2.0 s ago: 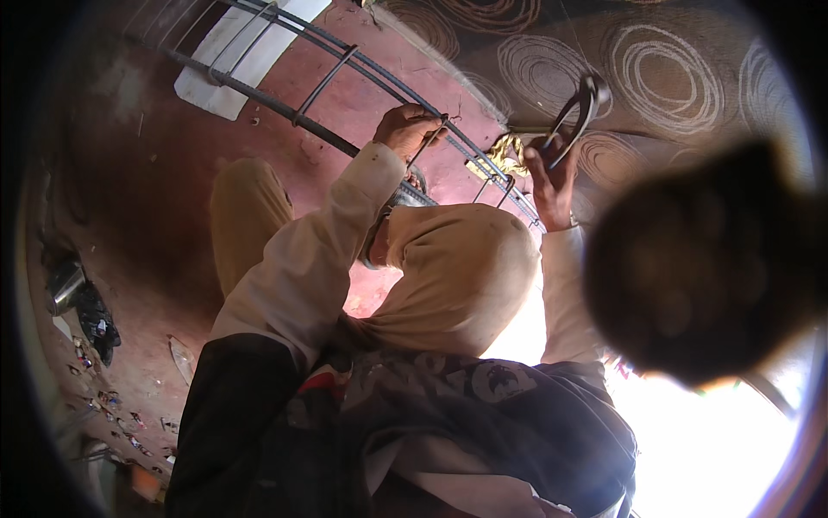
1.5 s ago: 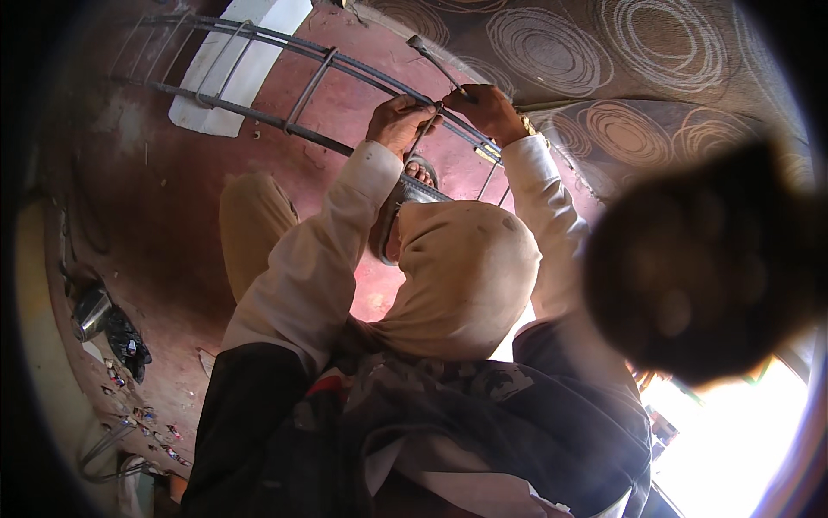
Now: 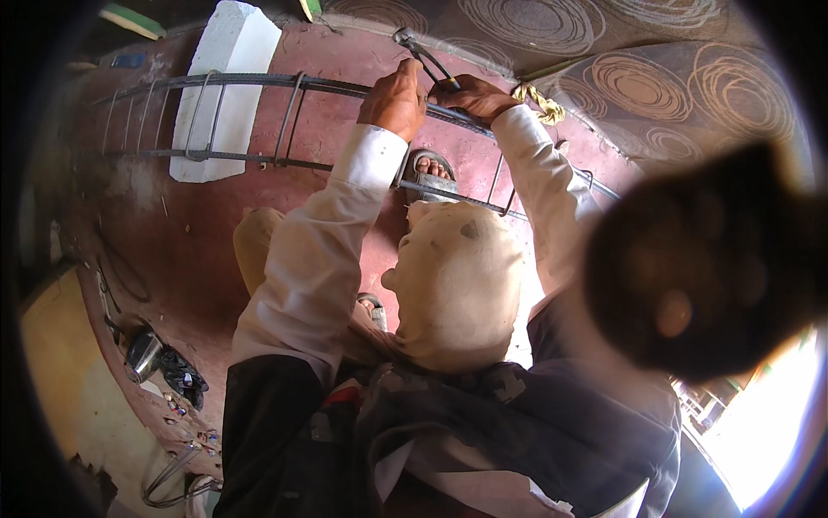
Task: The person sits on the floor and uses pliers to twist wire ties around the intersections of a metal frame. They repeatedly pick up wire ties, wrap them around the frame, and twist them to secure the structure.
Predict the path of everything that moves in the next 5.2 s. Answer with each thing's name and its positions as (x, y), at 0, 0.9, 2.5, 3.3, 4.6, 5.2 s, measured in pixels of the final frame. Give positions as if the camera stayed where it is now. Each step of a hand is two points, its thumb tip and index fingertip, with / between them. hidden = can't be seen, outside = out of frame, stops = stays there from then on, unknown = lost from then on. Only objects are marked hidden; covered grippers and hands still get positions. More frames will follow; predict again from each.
long-handled steel pliers: (426, 57) (423, 58) (500, 153) (448, 95) (415, 35) (380, 61)
left hand: (415, 96)/(413, 66) (416, 94)/(410, 70) (410, 119)/(420, 110) (406, 109)/(422, 112) (398, 101)/(396, 94) (398, 112)/(395, 106)
right hand: (437, 100)/(431, 97) (434, 101)/(429, 97) (502, 189)/(491, 180) (454, 137)/(466, 118) (417, 78)/(424, 66) (405, 94)/(405, 74)

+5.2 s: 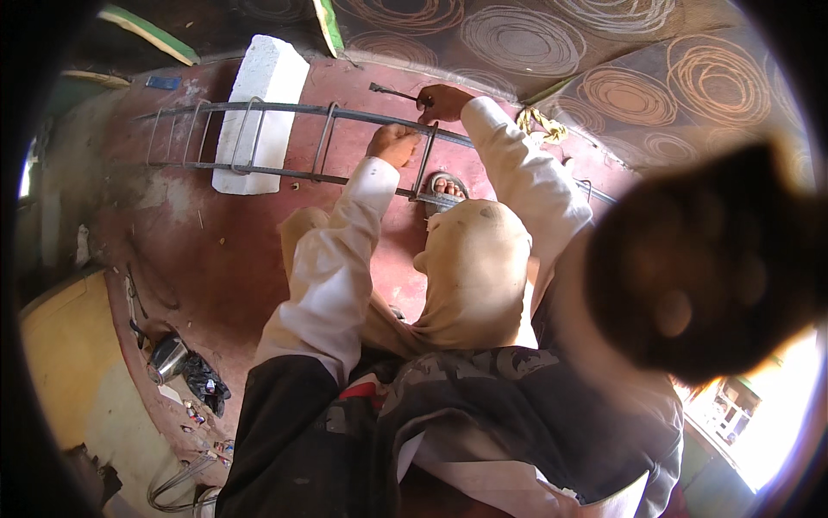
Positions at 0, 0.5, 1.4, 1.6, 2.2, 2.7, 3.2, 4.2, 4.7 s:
long-handled steel pliers: (397, 93) (406, 85) (478, 151) (481, 154) (495, 160) (499, 161) (506, 177) (500, 167) (500, 165)
left hand: (414, 138)/(412, 133) (421, 147)/(422, 131) (418, 132)/(419, 127) (425, 139)/(427, 134) (418, 137)/(420, 128) (424, 135)/(423, 129) (429, 123)/(433, 115) (415, 112)/(432, 87) (420, 127)/(433, 108)
right hand: (420, 122)/(419, 105) (421, 111)/(423, 109) (488, 190)/(481, 181) (489, 199)/(484, 188) (501, 210)/(496, 197) (508, 215)/(504, 201) (507, 217)/(500, 205) (492, 220)/(491, 203) (494, 224)/(492, 207)

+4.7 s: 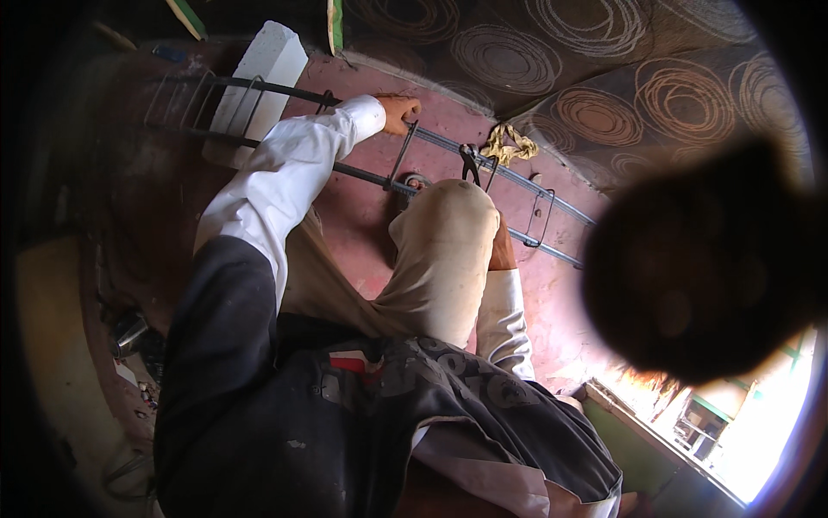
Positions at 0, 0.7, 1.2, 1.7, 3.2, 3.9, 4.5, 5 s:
long-handled steel pliers: (470, 164) (464, 163) (458, 158) (439, 121) (435, 109) (445, 111) (442, 106) (431, 108)
left hand: (400, 126)/(415, 111) (389, 137)/(407, 121) (387, 128)/(396, 110) (396, 138)/(387, 122) (403, 135)/(391, 121) stops
right hand: (460, 217)/(459, 202) (461, 215)/(459, 200) (459, 206)/(457, 191) (464, 143)/(461, 137) (461, 104)/(469, 102) (464, 115)/(476, 111) (476, 112)/(477, 110) (461, 104)/(462, 100)

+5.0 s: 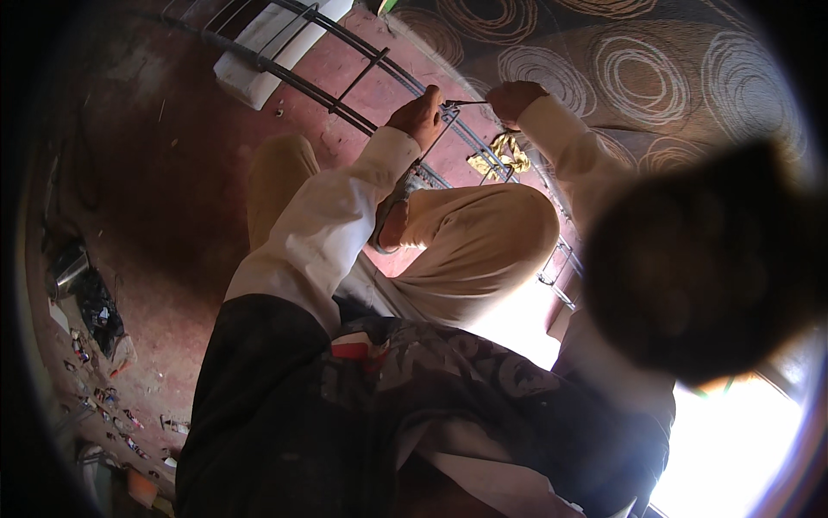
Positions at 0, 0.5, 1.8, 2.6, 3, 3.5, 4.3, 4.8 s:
looped bundle of binding wires: hidden hidden (80, 170) (80, 170) (78, 174) (79, 219) (257, 159) (393, 152)
thin wire tie: (449, 110) (451, 110) hidden hidden hidden hidden (467, 129) (467, 129)
left hand: (438, 114)/(435, 100) (433, 111)/(433, 90) (425, 115)/(430, 88) (112, 192)/(106, 194) (103, 189)/(96, 194) (102, 221)/(99, 222) (312, 191)/(297, 140) (445, 217)/(442, 173)
right hand: (501, 109)/(500, 105) (505, 112)/(510, 107) (540, 149)/(535, 161) (453, 231)/(453, 241) (441, 229)/(440, 238) (498, 238)/(493, 242) (542, 240)/(539, 229) (442, 249)/(434, 242)

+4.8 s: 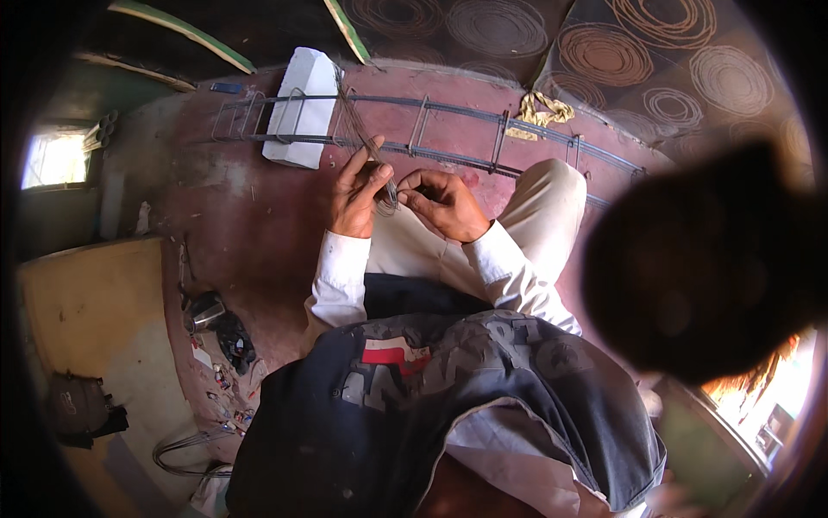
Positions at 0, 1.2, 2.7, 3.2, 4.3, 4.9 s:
looped bundle of binding wires: (370, 149) (391, 158) hidden (274, 201) hidden hidden
thin wire tie: hidden hidden hidden hidden (576, 153) outside
left hand: (388, 169)/(379, 141) (400, 182)/(399, 157) (260, 244)/(257, 237) (290, 200)/(292, 204) (307, 178)/(315, 162) outside
right hand: (405, 196)/(401, 194) (421, 197)/(417, 195) (331, 265)/(321, 264) (359, 275)/(352, 271) (571, 164)/(559, 144) (396, 222)/(392, 205)

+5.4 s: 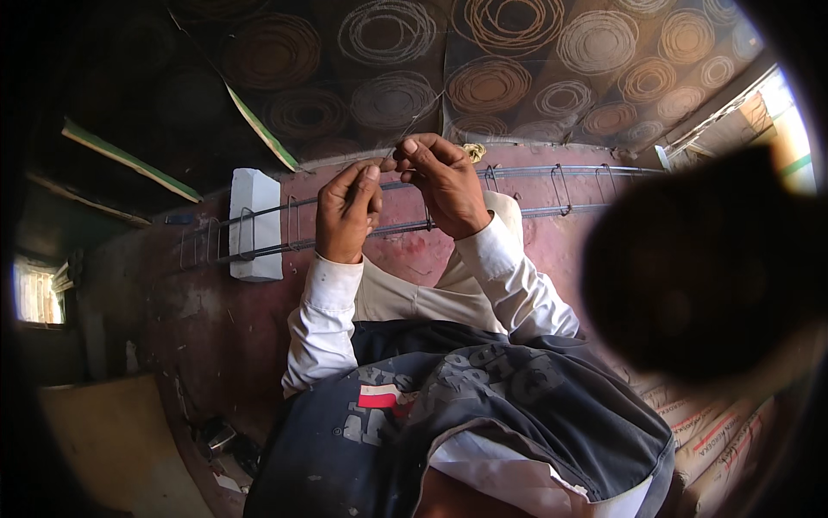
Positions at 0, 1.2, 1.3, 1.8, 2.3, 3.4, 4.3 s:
thin wire tie: (389, 162) (424, 157) (428, 158) (428, 166) (437, 164) (437, 215) (449, 229)
left hand: (373, 167)/(390, 164) (396, 190)/(406, 187) (401, 188)/(410, 186) (415, 170)/(421, 174) (424, 176)/(422, 171) (425, 218)/(432, 215) (424, 246)/(432, 236)
right hand: (414, 144)/(401, 146) (473, 131)/(469, 129) (473, 133)/(469, 131) (458, 151)/(451, 152) (466, 148)/(462, 149) (464, 206)/(470, 199) (481, 229)/(476, 233)

